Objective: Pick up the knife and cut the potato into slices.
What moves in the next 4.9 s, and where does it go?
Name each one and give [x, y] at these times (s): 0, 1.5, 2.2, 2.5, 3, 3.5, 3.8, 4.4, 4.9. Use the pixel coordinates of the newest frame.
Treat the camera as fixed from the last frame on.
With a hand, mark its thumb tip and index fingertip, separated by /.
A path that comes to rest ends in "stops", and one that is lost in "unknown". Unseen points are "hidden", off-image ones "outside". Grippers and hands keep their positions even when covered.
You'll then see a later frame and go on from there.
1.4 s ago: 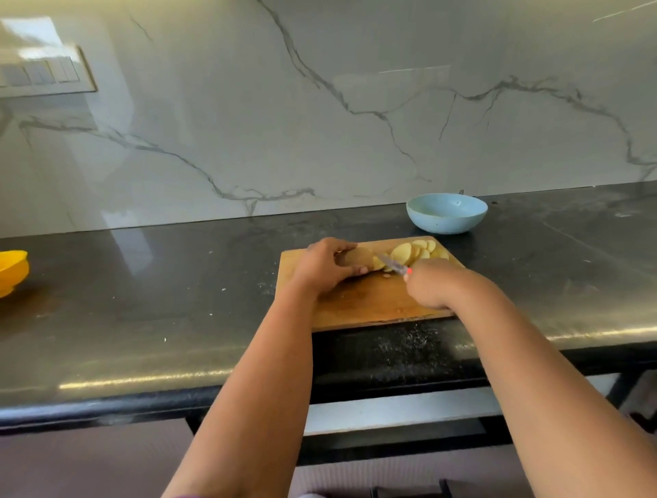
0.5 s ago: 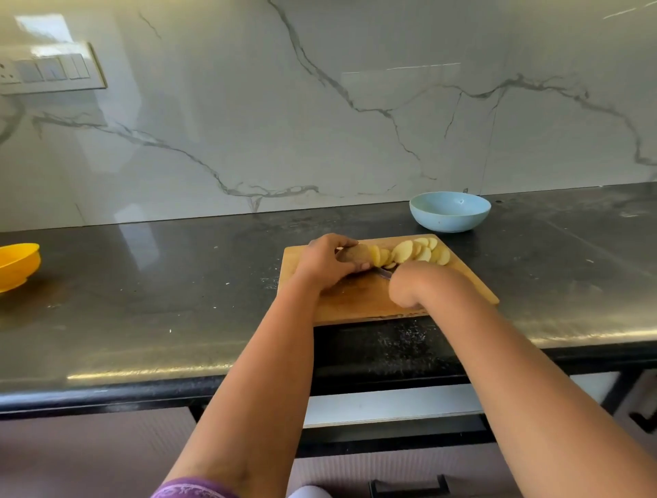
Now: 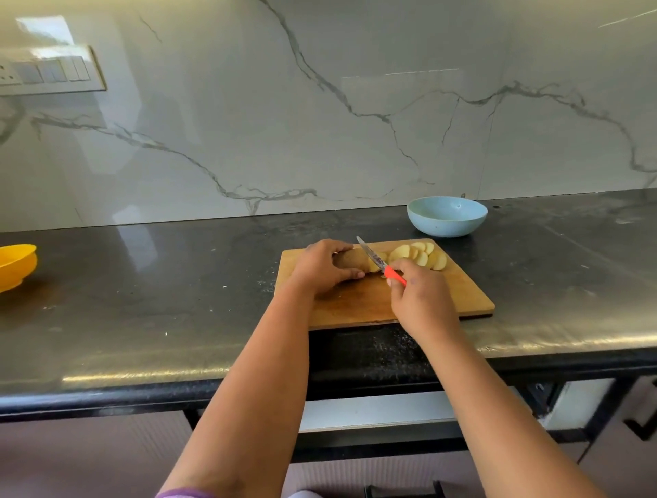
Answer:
red-handled knife: [381, 264] [388, 283] [374, 261] [370, 267] [383, 261] [379, 268] [367, 257] [401, 289] [409, 289]
right hand: [391, 273]/[388, 260] [405, 297]/[395, 288] [387, 270]/[380, 268] [375, 274]/[371, 261] [393, 269]/[391, 261] [388, 280]/[383, 277] [383, 269]/[375, 262] [414, 291]/[406, 292] [423, 293]/[415, 290]

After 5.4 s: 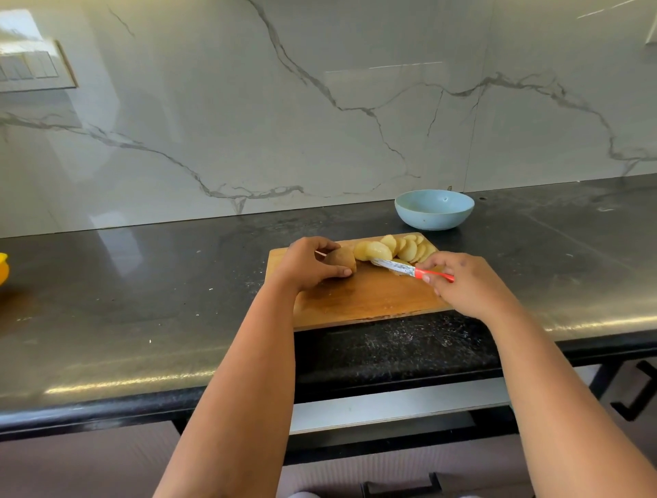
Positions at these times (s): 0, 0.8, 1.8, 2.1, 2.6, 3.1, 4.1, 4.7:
red-handled knife: [411, 271] [370, 265] [396, 272] [377, 268] [358, 260] [392, 267] [362, 263] [410, 257]
right hand: [421, 276]/[413, 272] [381, 272]/[374, 267] [411, 275]/[402, 275] [388, 276]/[384, 264] [371, 269]/[366, 270] [406, 273]/[399, 272] [369, 272]/[362, 255] [416, 262]/[417, 260]

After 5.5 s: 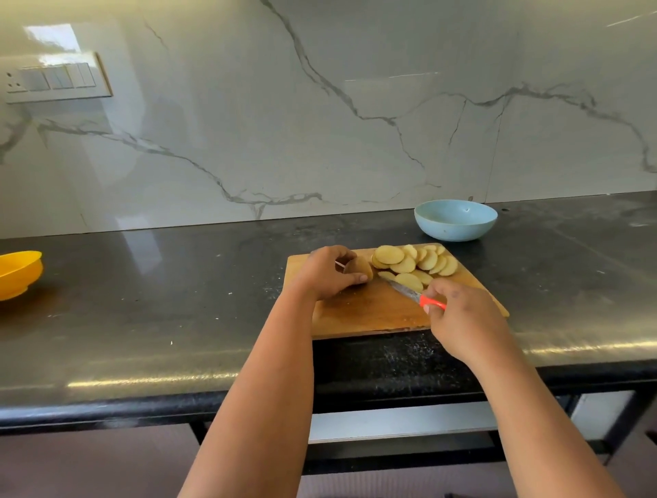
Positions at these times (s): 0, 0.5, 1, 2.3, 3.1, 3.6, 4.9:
red-handled knife: [414, 296] [393, 282] [377, 268] [388, 279] [388, 282] [400, 296] [375, 281]
left hand: [365, 275]/[354, 254] [374, 278]/[359, 259] [373, 281]/[363, 263] [372, 279]/[359, 262] [374, 282]/[361, 264] [374, 276]/[360, 253] [359, 261]/[355, 258]
right hand: [429, 298]/[422, 296] [403, 294]/[398, 290] [388, 274]/[383, 265] [399, 292]/[394, 288] [398, 294]/[390, 282] [414, 305]/[407, 303] [380, 292]/[374, 272]

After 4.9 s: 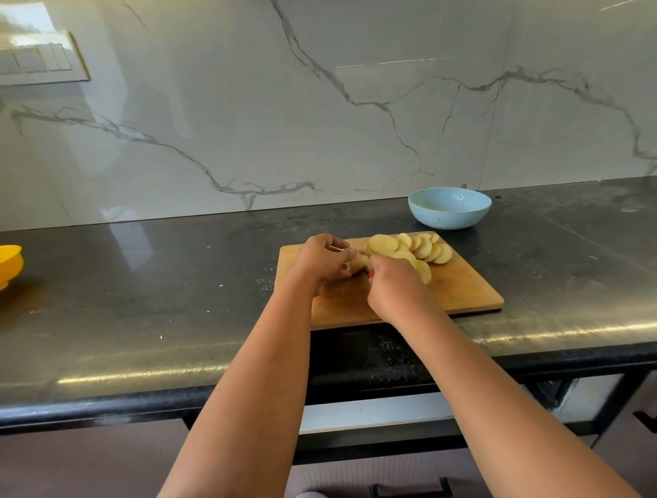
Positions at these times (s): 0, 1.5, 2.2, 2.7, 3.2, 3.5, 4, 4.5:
red-handled knife: [370, 270] [378, 263] [358, 260] [378, 263] [350, 247] [358, 252] [373, 261] [364, 265]
right hand: [374, 281]/[368, 261] [388, 269]/[384, 263] [365, 270]/[362, 261] [389, 270]/[385, 269] [365, 258]/[359, 250] [366, 281]/[361, 267] [383, 272]/[379, 263] [374, 282]/[372, 269]

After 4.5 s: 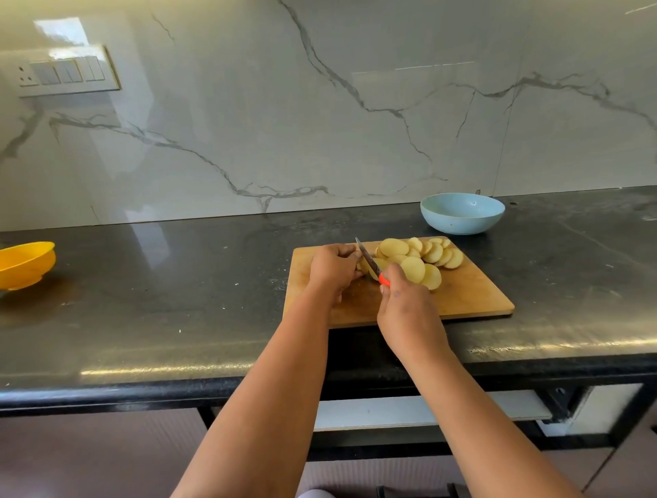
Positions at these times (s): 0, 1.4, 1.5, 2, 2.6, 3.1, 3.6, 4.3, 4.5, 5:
red-handled knife: [375, 268] [365, 260] [367, 266] [379, 280] [428, 290] [439, 273] [426, 301] [418, 268] [395, 277] [380, 286]
potato: [362, 265] [360, 262] [360, 262] [358, 264] [360, 270] [374, 281] [358, 275] stops
left hand: [357, 251]/[357, 247] [357, 253]/[361, 252] [361, 253]/[357, 250] [356, 255]/[349, 251] [358, 267]/[359, 255] [375, 278]/[385, 263] [354, 259]/[353, 250] [359, 263]/[354, 251] [367, 284]/[360, 265] [362, 277]/[351, 266]
right hand: [384, 285]/[382, 272] [379, 269]/[374, 256] [375, 270]/[370, 255] [391, 295]/[383, 277] [434, 290]/[433, 291] [449, 275]/[447, 276] [433, 306]/[433, 304] [427, 276]/[420, 259] [412, 293]/[400, 276] [401, 299]/[391, 293]

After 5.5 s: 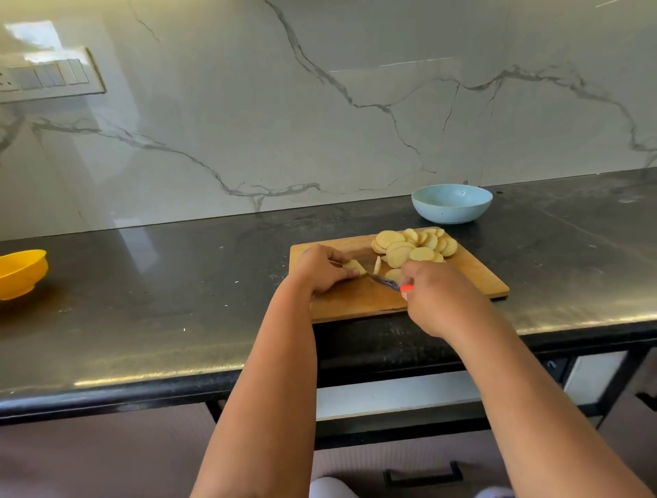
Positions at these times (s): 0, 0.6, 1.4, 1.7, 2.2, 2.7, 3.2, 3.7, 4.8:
red-handled knife: [394, 285] [366, 267] [367, 272] [393, 285] [355, 267] [390, 271] [355, 271] [399, 280] [405, 246]
left hand: [361, 267]/[349, 258] [352, 264]/[351, 262] [351, 263]/[350, 262] [351, 261]/[348, 259] [346, 264]/[347, 264] [343, 262]/[343, 257] [340, 266]/[334, 256] [342, 256]/[336, 251] [381, 265]/[370, 263]
right hand: [416, 305]/[405, 289] [380, 279]/[371, 269] [384, 284]/[373, 278] [412, 300]/[405, 286] [372, 279]/[365, 269] [399, 270]/[397, 273] [375, 284]/[366, 272] [409, 284]/[409, 285] [412, 253]/[411, 250]

